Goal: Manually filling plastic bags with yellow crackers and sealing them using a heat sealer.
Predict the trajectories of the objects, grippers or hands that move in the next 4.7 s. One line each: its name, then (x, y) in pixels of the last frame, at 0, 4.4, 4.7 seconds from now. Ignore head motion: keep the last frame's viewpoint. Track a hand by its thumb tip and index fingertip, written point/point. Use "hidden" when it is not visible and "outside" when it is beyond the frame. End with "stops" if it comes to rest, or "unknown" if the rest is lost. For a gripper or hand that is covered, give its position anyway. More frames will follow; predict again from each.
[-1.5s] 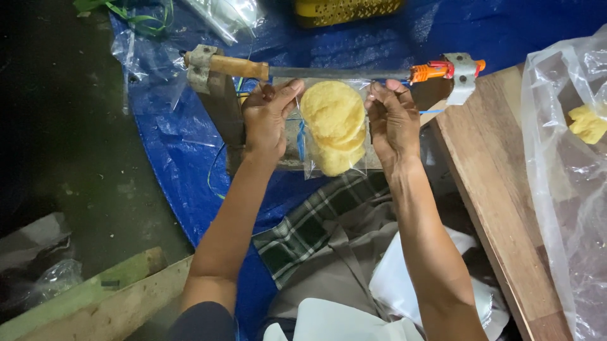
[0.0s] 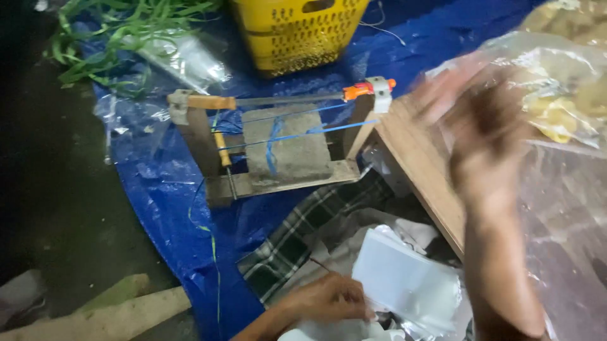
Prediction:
left hand: (368, 316)/(361, 317) outside outside
right hand: (450, 103)/(465, 84) outside outside

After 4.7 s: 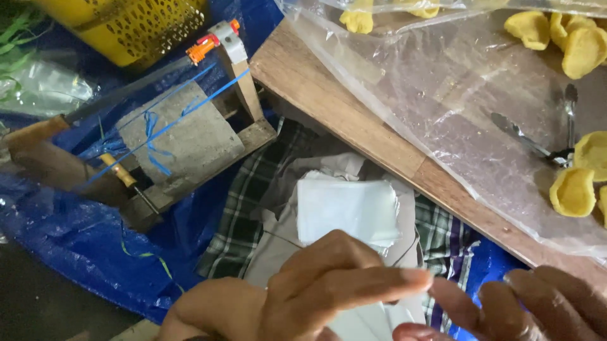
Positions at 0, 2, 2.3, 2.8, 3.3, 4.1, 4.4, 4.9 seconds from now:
left hand: (394, 318)/(414, 279) (290, 205)/(285, 209) (382, 271)/(389, 254) (273, 198)/(271, 197) (273, 211)/(267, 191) (269, 189)/(266, 187) (268, 186)/(262, 184) (282, 194)/(272, 195)
right hand: (423, 313)/(434, 297) outside/(500, 335) (447, 284)/(449, 285) (428, 288)/(427, 279) (434, 278)/(432, 275) (444, 262)/(446, 259) (439, 257)/(446, 257) (435, 253)/(440, 248)

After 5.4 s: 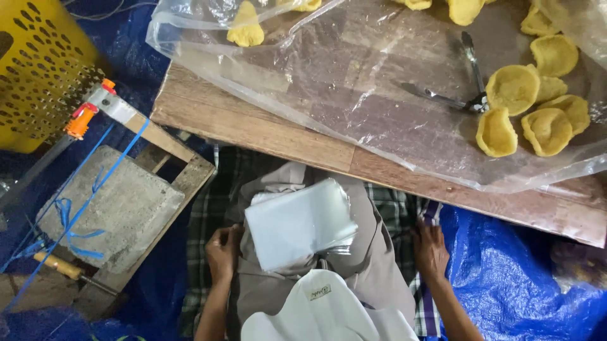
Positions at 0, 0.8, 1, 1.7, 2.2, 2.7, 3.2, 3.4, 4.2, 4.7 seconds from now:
small clear plastic bag: hidden hidden hidden (308, 223) (345, 241) (343, 201) (329, 203) (334, 185) (392, 55) (357, 70)
metal tongs: (460, 87) (460, 87) (460, 87) (460, 87) (460, 87) (460, 87) (460, 87) (460, 87) (435, 55) (473, 15)
yellow cracker: (465, 9) (465, 9) (465, 9) (465, 9) (465, 9) (465, 9) (465, 9) (465, 9) (465, 9) outside
left hand: (236, 227)/(238, 234) (345, 271)/(340, 236) (345, 266)/(342, 232) (343, 252)/(342, 244) (363, 247)/(359, 237) (324, 206)/(330, 191) (312, 206)/(315, 201) (323, 186)/(328, 181) (380, 59)/(378, 57) (346, 84)/(350, 87)
right hand: (414, 234)/(420, 220) (396, 243)/(403, 226) (395, 251)/(399, 241) (397, 252)/(401, 244) (380, 251)/(383, 238) (430, 136)/(464, 94) (410, 89)/(454, 26) (404, 86)/(438, 16) (408, 75)/(433, 43) (472, 32)/(479, 21)

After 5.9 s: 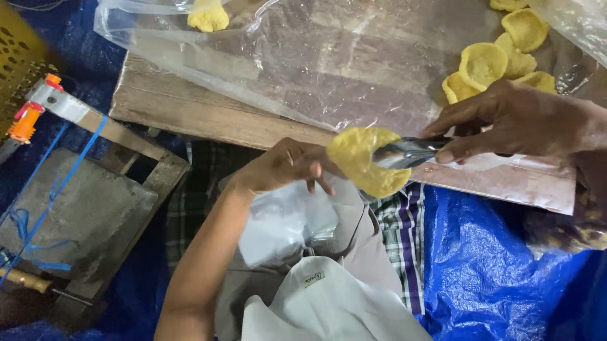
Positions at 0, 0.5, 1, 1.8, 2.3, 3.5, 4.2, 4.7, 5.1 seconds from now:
small clear plastic bag: (327, 180) (315, 191) (303, 179) (309, 172) (300, 143) (313, 256) (323, 193) (317, 195) (322, 213)
metal tongs: (436, 149) (379, 165) (391, 152) (429, 47) outside (397, 79) (427, 77) (431, 109) (409, 153)
yellow cracker: (366, 161) (336, 173) (304, 158) (306, 156) (299, 126) (307, 243) (324, 194) (315, 184) (321, 219)
yellow cracker: hidden hidden hidden hidden outside (353, 71) (364, 67) (352, 111) (335, 164)
left hand: (319, 175)/(341, 165) (322, 193)/(326, 151) (302, 172)/(299, 149) (287, 174)/(297, 137) (271, 116)/(284, 103) (303, 223)/(305, 223) (326, 204)/(310, 143) (324, 203)/(301, 128) (324, 210)/(324, 200)
right hand: (449, 158)/(429, 139) (399, 178)/(385, 152) (402, 149)/(388, 145) (411, 61)/(424, 29) (419, 2)/outside (406, 73)/(405, 61) (428, 71)/(441, 60) (442, 98)/(443, 90) (446, 124)/(453, 114)

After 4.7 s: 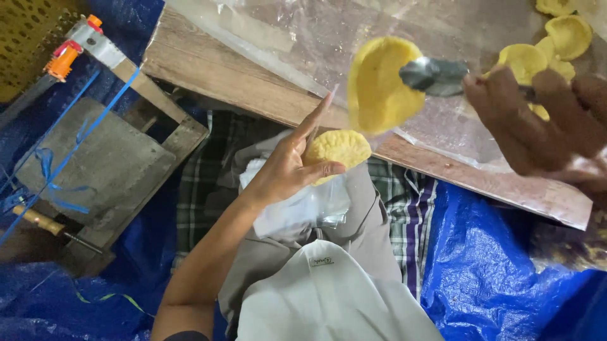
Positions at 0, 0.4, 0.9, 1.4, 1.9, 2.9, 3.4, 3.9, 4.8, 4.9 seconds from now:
small clear plastic bag: (338, 166) (338, 186) (346, 182) (340, 224) (347, 229) (356, 207) (333, 191) (321, 162) (225, 173) (210, 168)
metal tongs: (474, 82) (440, 132) (436, 134) (488, 156) (557, 122) (420, 162) (482, 97) (456, 86) stops
yellow cracker: (338, 153) (338, 190) (334, 198) (331, 242) (341, 251) (339, 228) (331, 221) (322, 192) (239, 203) (226, 196)
yellow cracker: (384, 84) (356, 140) (357, 161) (347, 211) (351, 212) (358, 194) (326, 176) (306, 142) (216, 166) (196, 162)
yellow cracker: (500, 83) (500, 83) (500, 83) (500, 83) (494, 90) (383, 195) (341, 179) (323, 139) (230, 162) (215, 154)
left hand: (344, 174)/(330, 96) (341, 183)/(341, 174) (350, 178)/(357, 141) (350, 186)/(359, 184) (349, 225)/(351, 210) (356, 216)/(366, 179) (327, 173)/(334, 157) (311, 128)/(305, 99) (187, 150)/(188, 127) (164, 157)/(158, 126)
right hand: (480, 78)/(483, 70) (477, 110)/(486, 100) (441, 146)/(441, 123) (471, 156)/(479, 140) (534, 125)/(558, 109) (438, 166)/(418, 156) (470, 109)/(486, 73) (350, 127)/(366, 83) (220, 142)/(225, 108) (210, 116)/(213, 86)

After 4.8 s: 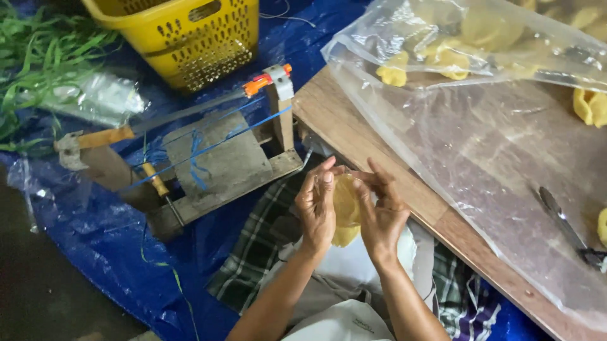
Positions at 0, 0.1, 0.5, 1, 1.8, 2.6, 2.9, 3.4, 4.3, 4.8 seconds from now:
small clear plastic bag: (345, 206) (338, 196) (302, 181) (259, 174) (242, 184) (235, 175) (236, 176) (226, 168) (224, 165) (220, 160)
yellow cracker: (345, 234) (339, 223) (305, 206) (263, 200) (249, 211) (239, 198) (241, 200) (216, 187) (227, 191) (226, 186)
yellow cracker: (341, 197) (331, 187) (293, 174) (247, 164) (232, 179) (229, 172) (229, 174) (220, 169) (217, 162) (212, 156)
yellow cracker: (348, 199) (341, 188) (305, 172) (260, 163) (244, 177) (243, 170) (243, 172) (234, 167) (229, 158) (224, 152)
left hand: (329, 176)/(337, 160) (316, 174)/(319, 151) (270, 155)/(285, 142) (210, 145)/(225, 139) (191, 160)/(203, 157) (191, 164)/(196, 153) (201, 166)/(197, 153) (205, 172)/(192, 157) (181, 156)/(168, 163) (174, 152)/(160, 166)
right hand: (353, 181)/(370, 158) (357, 160)/(369, 140) (320, 150)/(328, 138) (284, 130)/(295, 114) (261, 148)/(274, 122) (264, 140)/(264, 116) (268, 143)/(260, 124) (259, 156)/(255, 116) (252, 136)/(268, 125) (247, 128)/(263, 119)

